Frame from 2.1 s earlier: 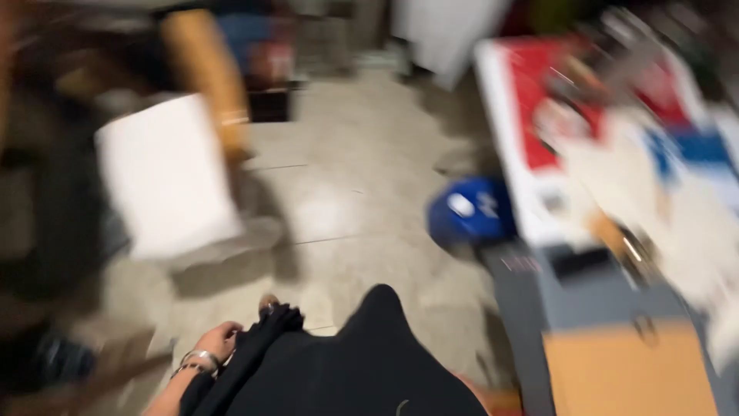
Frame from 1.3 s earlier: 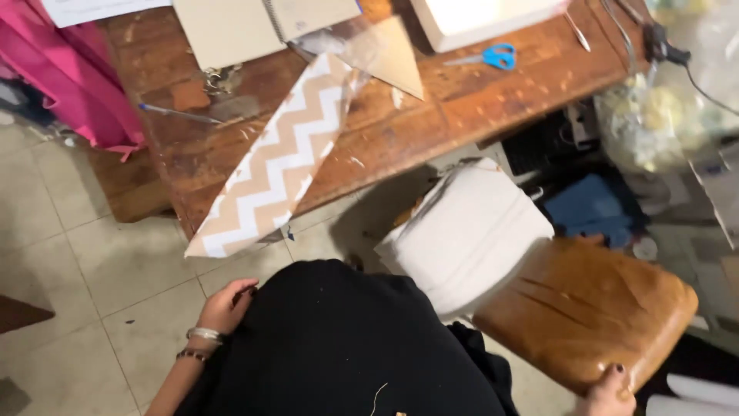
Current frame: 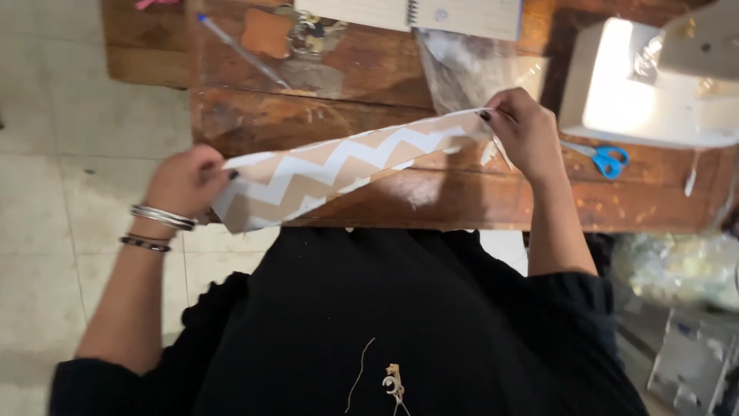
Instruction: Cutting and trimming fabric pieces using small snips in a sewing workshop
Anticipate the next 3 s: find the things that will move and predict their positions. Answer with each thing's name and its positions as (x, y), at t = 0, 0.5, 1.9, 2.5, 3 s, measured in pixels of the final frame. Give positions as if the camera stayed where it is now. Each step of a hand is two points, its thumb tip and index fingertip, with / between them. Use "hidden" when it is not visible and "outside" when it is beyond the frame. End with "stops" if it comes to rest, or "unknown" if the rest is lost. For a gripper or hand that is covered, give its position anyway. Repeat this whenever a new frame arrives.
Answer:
tan and white chevron fabric strip: (346, 168) (376, 156) (430, 197) (397, 243) (425, 362)
left hand: (226, 173)/(222, 170) (260, 101)/(261, 96) (335, 155)/(346, 135) (335, 137)/(340, 127) (464, 259)/(463, 260)
right hand: (487, 113)/(488, 111) (524, 190)/(527, 177) (602, 239)/(593, 239) (525, 370)/(516, 365) outside

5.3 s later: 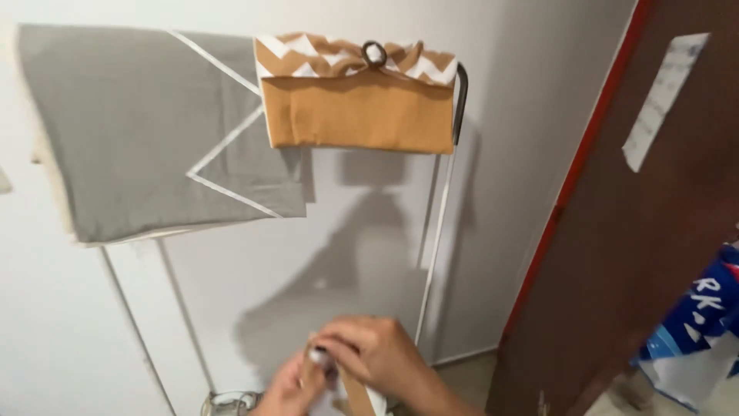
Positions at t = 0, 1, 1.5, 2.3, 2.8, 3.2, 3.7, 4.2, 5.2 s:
tan and white chevron fabric strip: (346, 391) (239, 175) (257, 187) (235, 175) (218, 122) (215, 118) (220, 121) (222, 119) (219, 114)
mustard fabric bag with chevron bow and ring: (359, 97) (347, 84) (332, 83) (344, 91) (354, 94) (355, 97) (359, 102) (364, 104) (363, 109)
left hand: (321, 389)/(334, 376) (269, 109)/(259, 115) (285, 146)/(277, 152) (258, 111)/(255, 114) (253, 52)/(253, 52) (248, 41)/(244, 42) (254, 35)/(246, 35) (261, 35)/(242, 38) (255, 48)/(248, 42)
right hand: (321, 351)/(317, 347) (260, 67)/(259, 68) (268, 102)/(268, 104) (283, 119)/(283, 121) (266, 114)/(265, 94) (262, 95)/(257, 95) (267, 101)/(262, 98) (270, 128)/(266, 113) (278, 124)/(273, 121)

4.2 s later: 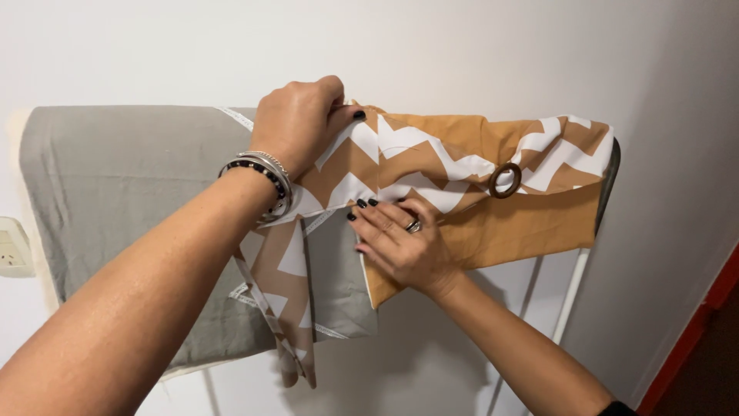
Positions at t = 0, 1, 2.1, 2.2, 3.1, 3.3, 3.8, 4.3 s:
tan and white chevron fabric strip: (291, 225) (288, 218) (296, 225) (296, 242) outside outside outside outside
mustard fabric bag with chevron bow and ring: (485, 199) (474, 201) (466, 199) (462, 198) (470, 235) (470, 235) (470, 235) hidden
left hand: (354, 109)/(327, 114) (345, 128)/(335, 119) (343, 125)/(331, 124) (345, 139)/(334, 141) outside outside outside outside
right hand: (356, 239)/(353, 220) (372, 240)/(364, 233) (365, 283)/(358, 283) (359, 302)/(355, 298) (401, 414)/(399, 410) outside/(392, 407) outside outside

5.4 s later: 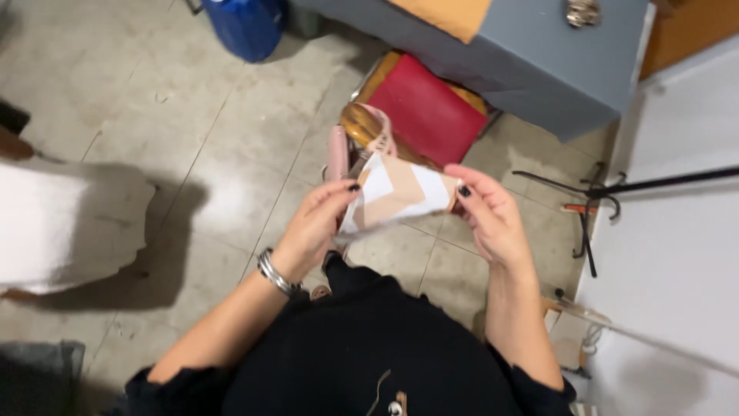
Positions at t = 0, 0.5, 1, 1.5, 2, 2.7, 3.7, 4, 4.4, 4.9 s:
tan and white chevron fabric strip: (393, 196) (253, 42) outside outside outside outside outside outside outside outside
brown chair with red seat cushion: (418, 116) (412, 66) (402, 57) (399, 116) hidden hidden hidden hidden hidden hidden
left hand: (357, 190)/(365, 184) (210, 40)/(221, 38) outside outside outside outside outside outside outside outside
right hand: (462, 185)/(453, 164) (331, 122)/(336, 84) (356, 107)/(349, 89) (435, 200)/(434, 203) outside outside outside outside outside outside

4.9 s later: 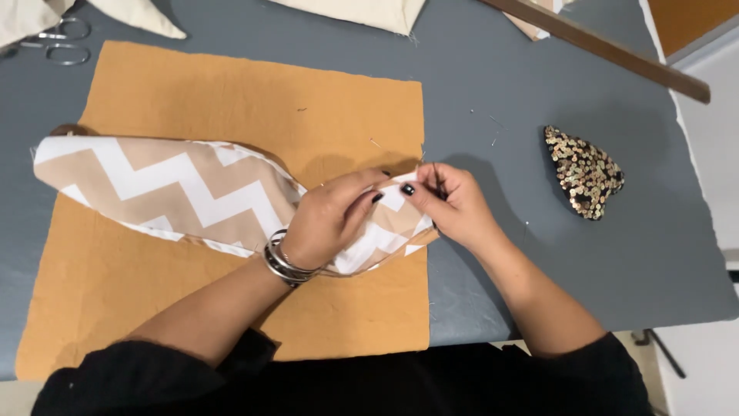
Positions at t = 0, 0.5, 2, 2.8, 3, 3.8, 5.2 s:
tan and white chevron fabric strip: (231, 202) (223, 205) (221, 203) (215, 210) stops
small dark thread snips: (439, 188) (426, 212) (432, 216) (452, 209) (440, 214) (438, 217) (402, 223)
left hand: (374, 196)/(388, 177) (386, 202)/(391, 190) (342, 172)/(344, 168) (394, 227)/(395, 231) (384, 209)/(394, 208) (393, 220)/(396, 210) (376, 196)/(385, 190)
right hand: (404, 194)/(408, 186) (402, 207)/(406, 204) (413, 230)/(426, 225) (422, 211)/(423, 195) (414, 219)/(415, 204) (429, 202)/(425, 193) (406, 202)/(403, 224)

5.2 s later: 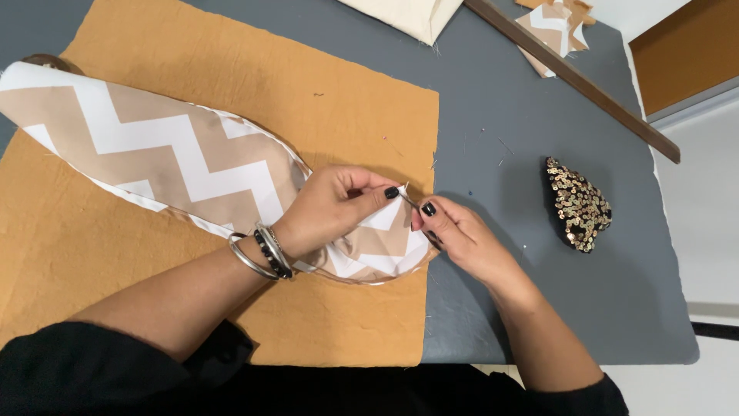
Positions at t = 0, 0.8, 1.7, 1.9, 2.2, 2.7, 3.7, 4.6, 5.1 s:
small dark thread snips: (424, 220) (423, 219) (423, 220) (432, 221) (449, 202) (446, 207) (426, 198) (427, 215) (429, 219)
left hand: (397, 189)/(404, 186) (394, 189)/(402, 192) (393, 196)/(397, 200) (391, 196)/(396, 201) (393, 199)/(397, 194) (402, 208)/(401, 203) (395, 198)/(392, 200) (397, 207)/(393, 204) (399, 211)/(392, 209)
right hand: (422, 202)/(411, 226) (419, 199)/(414, 230) (422, 202)/(413, 226) (433, 196)/(425, 223) (414, 211)/(416, 196) (413, 213)/(416, 203) (435, 205)/(430, 193) (430, 215)/(436, 206) (431, 221)/(438, 217)

